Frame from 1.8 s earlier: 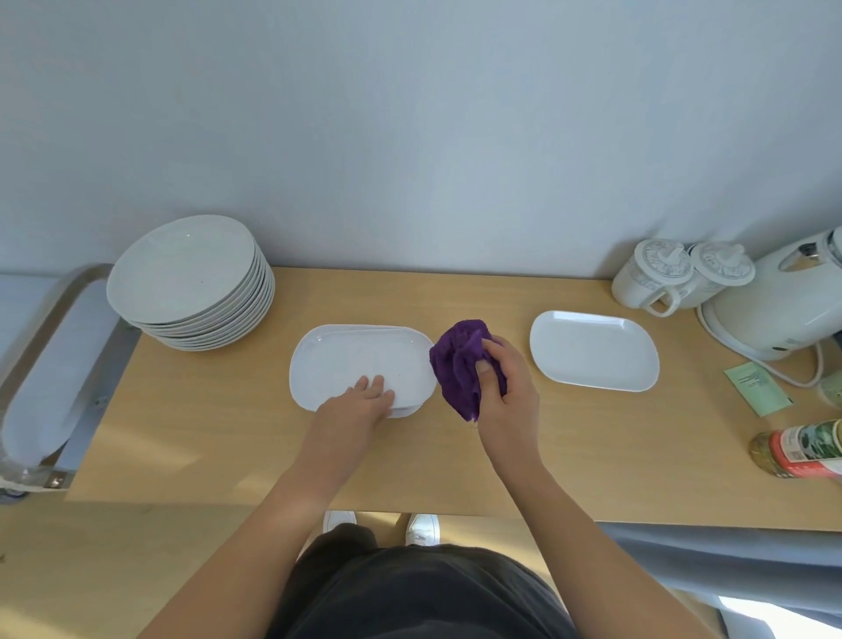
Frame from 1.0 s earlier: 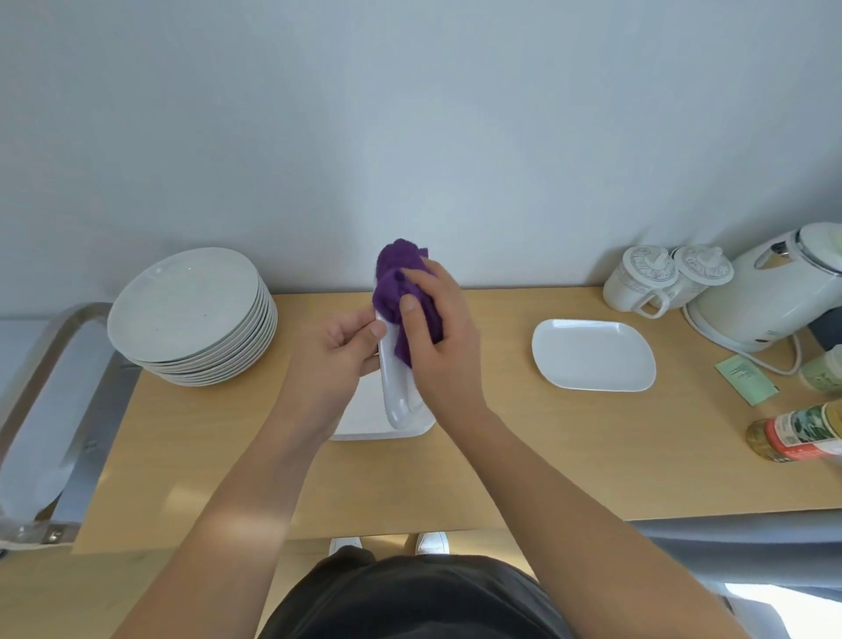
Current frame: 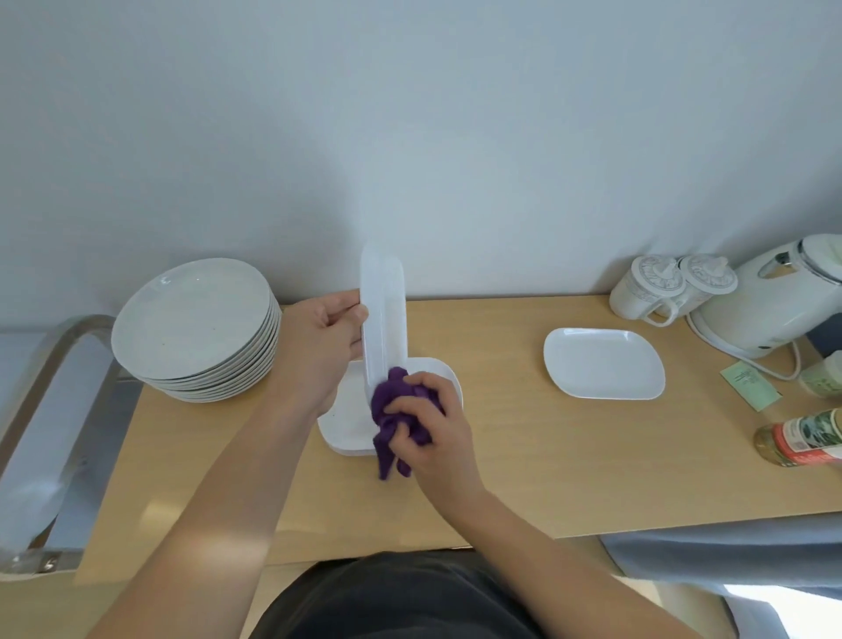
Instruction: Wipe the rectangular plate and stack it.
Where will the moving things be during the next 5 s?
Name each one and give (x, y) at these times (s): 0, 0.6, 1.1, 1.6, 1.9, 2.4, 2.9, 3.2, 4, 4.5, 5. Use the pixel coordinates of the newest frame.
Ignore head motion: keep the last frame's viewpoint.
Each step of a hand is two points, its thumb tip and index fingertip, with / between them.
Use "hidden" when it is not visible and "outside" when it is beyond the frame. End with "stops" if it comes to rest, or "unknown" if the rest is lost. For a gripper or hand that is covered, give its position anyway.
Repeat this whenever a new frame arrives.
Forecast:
purple cloth: (395, 411) (449, 324) (484, 411) (500, 431) (500, 431) (500, 431) (500, 431) (500, 431) (480, 417) (558, 384) (654, 368)
white rectangular plate: (384, 332) (419, 359) (492, 345) (521, 353) (583, 352) (615, 355) (596, 361) stops
left hand: (363, 308)/(381, 291) (394, 331)/(435, 320) (459, 357)/(461, 365) (536, 391)/(553, 382) (511, 341)/(510, 338) (553, 343)/(557, 337) (547, 346)/(550, 352) (555, 348)/(556, 351) (499, 348)/(496, 347) (552, 363)/(567, 344) (569, 373)/(571, 354)
right hand: (398, 423)/(387, 408) (464, 280)/(458, 263) (514, 381)/(504, 370) (597, 352)/(594, 335) (669, 358)/(668, 336) (693, 368)/(688, 342) (664, 371)/(656, 351) (666, 374)/(662, 354) (489, 422)/(497, 385) (580, 378)/(585, 349) (669, 362)/(688, 340)

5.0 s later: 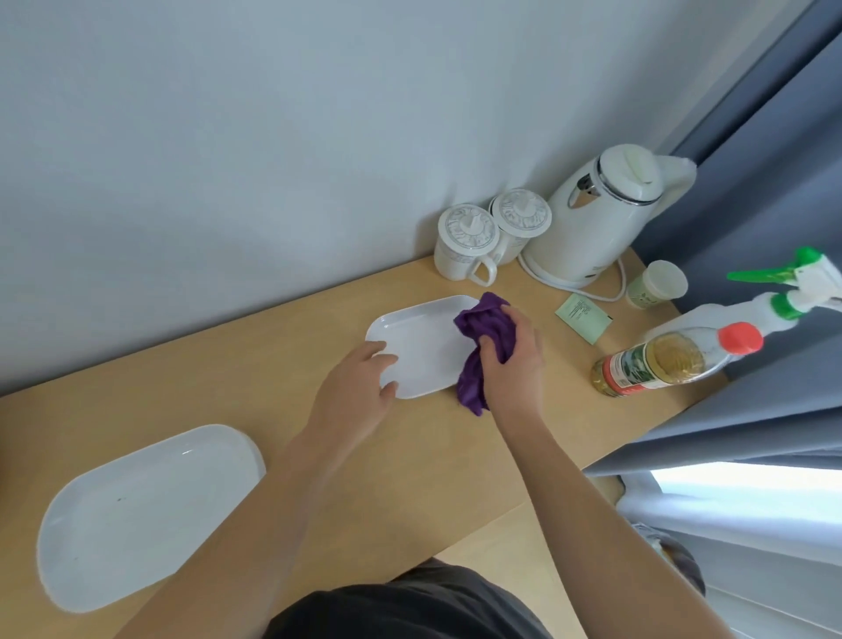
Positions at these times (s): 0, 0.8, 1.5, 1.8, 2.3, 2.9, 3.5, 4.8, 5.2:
purple cloth: (482, 343) (410, 417) (351, 442) (291, 478) (173, 499) (175, 464) (199, 471) (153, 523) (211, 517)
left hand: (390, 380)/(392, 353) (375, 389)/(376, 359) (313, 446)/(320, 424) (238, 480)/(238, 455) (21, 535)/(38, 507) (33, 536)/(27, 524) (30, 534)/(24, 521) (34, 528)/(35, 516) (30, 532)/(42, 512)
right hand: (490, 339)/(506, 306) (420, 421)/(407, 401) (382, 436)/(378, 405) (295, 468)/(302, 445) (159, 501)/(186, 478) (181, 477)/(165, 432) (199, 506)/(179, 475) (114, 569)/(75, 549) (201, 575)/(171, 581)

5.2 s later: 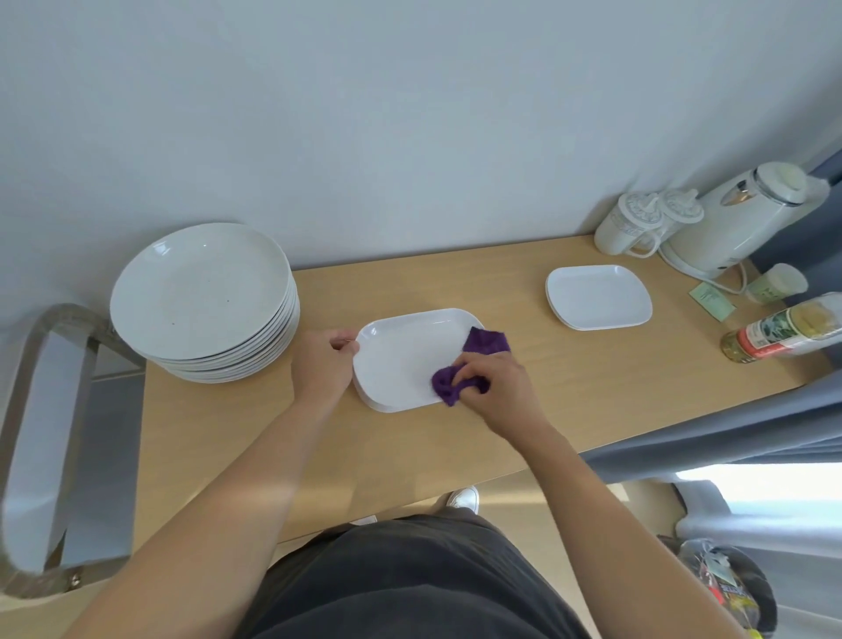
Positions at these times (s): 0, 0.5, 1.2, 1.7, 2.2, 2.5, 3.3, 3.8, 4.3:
purple cloth: (471, 362) (447, 342) (449, 330) (395, 377) (422, 411) (499, 386) (524, 367) (503, 274) (417, 298)
white rectangular plate: (418, 358) (418, 358) (418, 358) (418, 358) (418, 358) (418, 358) (421, 359) (456, 328) (418, 341)
left hand: (352, 346)/(357, 336) (354, 348)/(357, 338) (354, 349)/(360, 339) (356, 345)/(360, 338) (358, 347)/(363, 336) (412, 347)/(417, 339) (462, 385)/(464, 363) (460, 286)/(455, 309) (405, 307)/(427, 291)
right hand: (472, 394)/(456, 391) (452, 359)/(440, 324) (449, 339)/(431, 312) (403, 390)/(383, 362) (425, 402)/(405, 387) (513, 363)/(504, 341) (548, 342)/(540, 323) (536, 261)/(525, 232) (434, 327)/(413, 290)

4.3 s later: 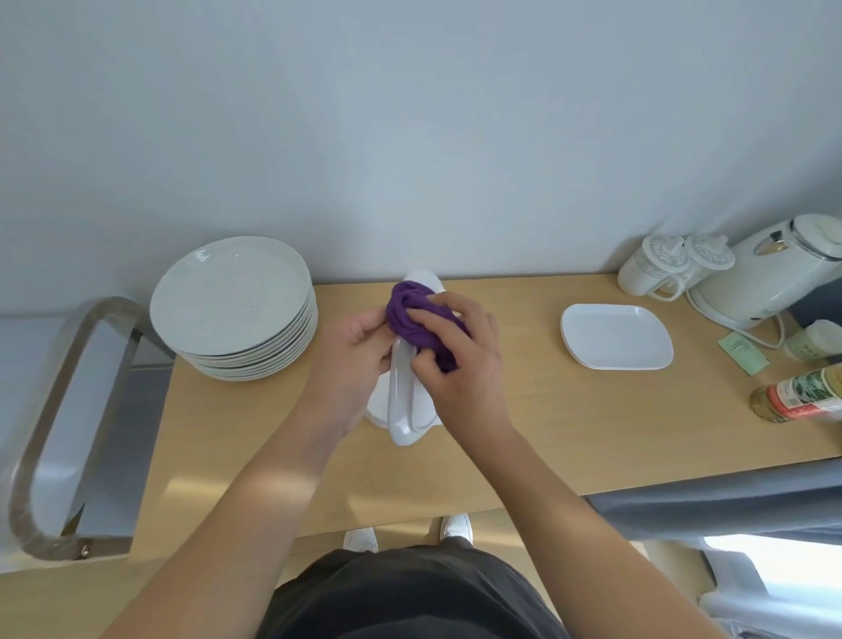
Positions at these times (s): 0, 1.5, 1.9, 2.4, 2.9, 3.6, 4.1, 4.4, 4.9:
purple cloth: (421, 319) (460, 350) (423, 360) (501, 387) (535, 424) stops
white rectangular plate: (413, 358) (413, 343) (406, 326) (497, 291) (561, 321) (650, 327) (622, 333) stops
left hand: (402, 325)/(424, 312) (388, 304)/(417, 293) (388, 291)/(414, 279) (474, 307)/(469, 318) (598, 354)/(610, 338) (591, 323)/(597, 325) (576, 326)/(578, 333) (572, 325)/(567, 327) (537, 308)/(533, 306)
right hand: (429, 347)/(412, 310) (464, 337)/(466, 314) (425, 382)/(411, 355) (508, 392)/(502, 368) (629, 314)/(628, 307) (717, 336)/(710, 316) (679, 343)/(672, 329) (673, 340)/(668, 324) (616, 337)/(610, 324)

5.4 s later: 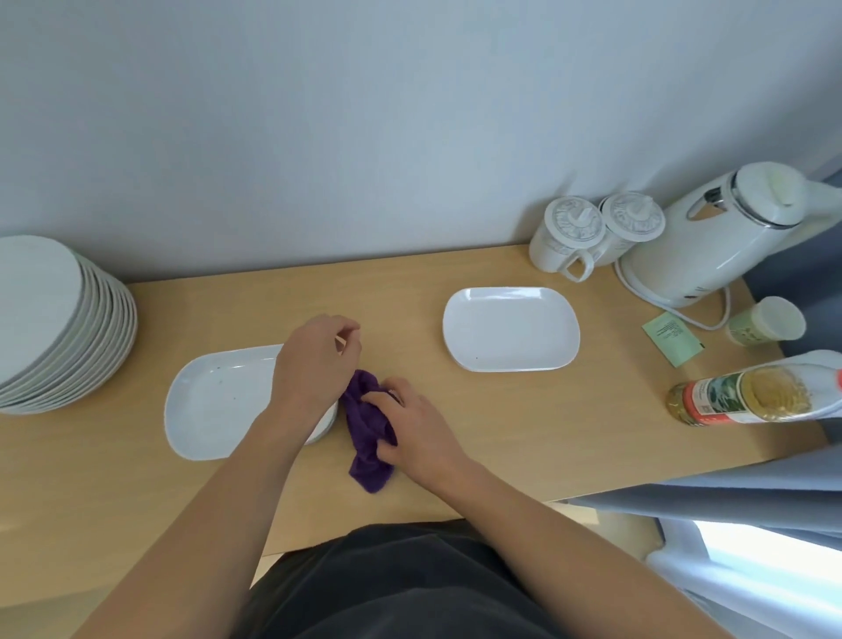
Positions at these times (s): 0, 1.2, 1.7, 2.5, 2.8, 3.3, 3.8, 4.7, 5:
purple cloth: (368, 430) (482, 380) (439, 391) (363, 379) (326, 379) (253, 393) (283, 384) (277, 386) (209, 405)
left hand: (352, 330)/(360, 329) (441, 334)/(444, 343) (419, 322)/(420, 342) (342, 340)/(356, 349) (303, 334)/(325, 318) (156, 352)/(169, 344) (152, 395)/(165, 383) (155, 396)/(168, 395) (157, 394)/(164, 395)
right hand: (373, 447)/(367, 396) (495, 364)/(499, 371) (458, 369)/(444, 359) (372, 359)/(433, 289) (327, 395)/(335, 321) (274, 394)/(262, 381) (255, 404)/(284, 380) (252, 397)/(292, 345) (181, 426)/(198, 386)

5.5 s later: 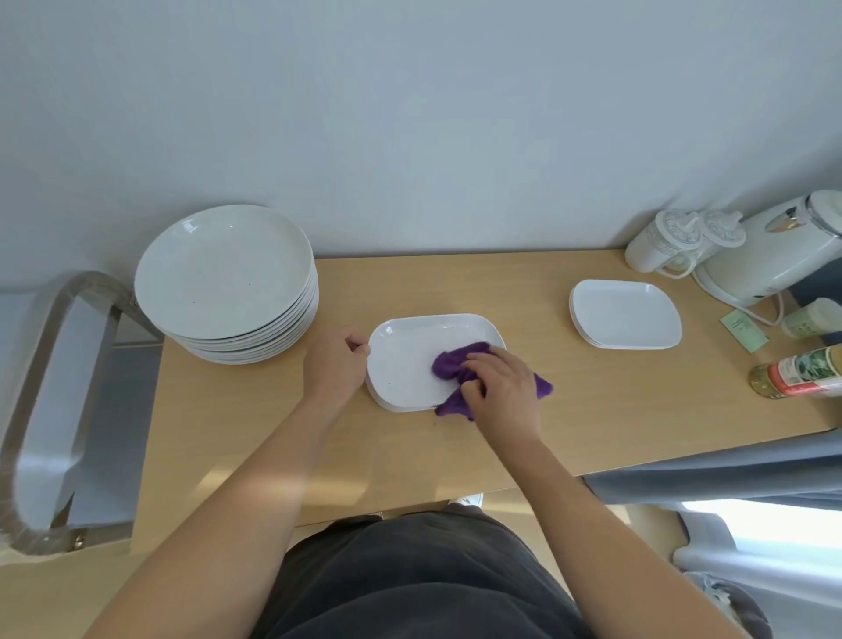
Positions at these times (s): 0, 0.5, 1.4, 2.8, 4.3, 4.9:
purple cloth: (467, 375) (398, 373) (399, 383) (549, 409) (515, 253) (477, 223)
white rectangular plate: (429, 360) (429, 360) (429, 360) (442, 360) (511, 311) (462, 272)
left hand: (360, 350)/(372, 349) (363, 348)/(371, 346) (360, 347)/(367, 345) (482, 391)/(482, 357) (491, 277)/(528, 257) (456, 240)/(462, 251)
right hand: (478, 383)/(466, 374) (397, 384)/(389, 378) (391, 417)/(387, 400) (568, 391)/(557, 402) (526, 232)/(498, 247) (505, 199)/(465, 212)

